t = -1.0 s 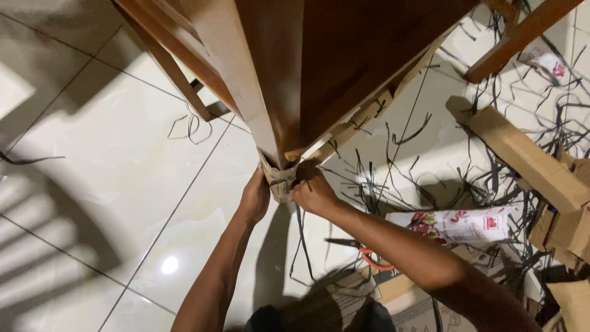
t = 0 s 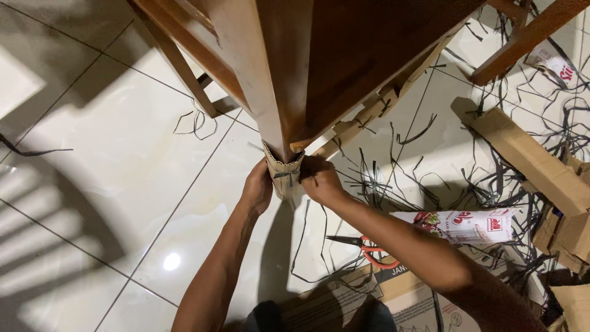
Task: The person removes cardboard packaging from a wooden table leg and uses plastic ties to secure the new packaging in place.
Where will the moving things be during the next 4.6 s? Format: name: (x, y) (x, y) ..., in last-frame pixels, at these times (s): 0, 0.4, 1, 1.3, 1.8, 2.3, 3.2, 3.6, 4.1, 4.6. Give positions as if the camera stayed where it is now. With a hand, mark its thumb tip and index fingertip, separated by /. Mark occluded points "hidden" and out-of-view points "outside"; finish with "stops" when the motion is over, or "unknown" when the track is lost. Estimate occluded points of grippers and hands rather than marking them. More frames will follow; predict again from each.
black plastic tie string: (297, 179) (285, 175) (290, 197) (295, 198) (295, 205) (289, 202) (290, 201) stops
left hand: (271, 158)/(284, 149) (255, 169)/(263, 163) (286, 195)/(288, 199) (292, 197)/(294, 204) (295, 200)/(296, 204) (298, 210)/(296, 208) (286, 200)/(291, 206) (289, 203)/(290, 204) (293, 202)/(292, 204) (296, 203)/(294, 207)
right hand: (301, 173)/(304, 180) (304, 182)/(303, 186) (296, 200)/(291, 197) (300, 201)/(299, 196) (299, 218)/(297, 216) (289, 200)/(285, 193) (295, 210)/(294, 209) (300, 199)/(301, 200) (296, 192)/(301, 188) (297, 195)/(297, 194)

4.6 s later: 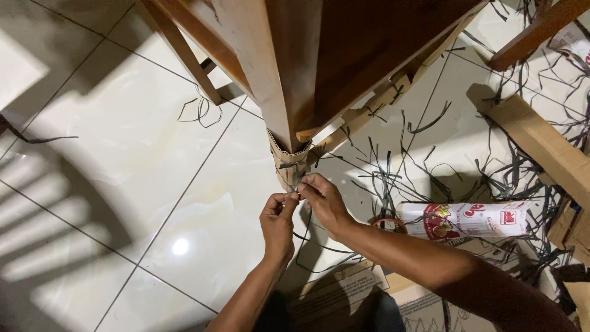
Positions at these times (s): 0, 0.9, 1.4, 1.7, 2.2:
left hand: (298, 193)/(297, 197) (296, 194)/(295, 195) (297, 192)/(295, 197) (293, 192)/(292, 196) (280, 186)/(282, 199)
right hand: (300, 185)/(300, 184) (298, 186)/(298, 188) (283, 184)/(286, 188) (294, 189)/(295, 191) (303, 196)/(295, 185)

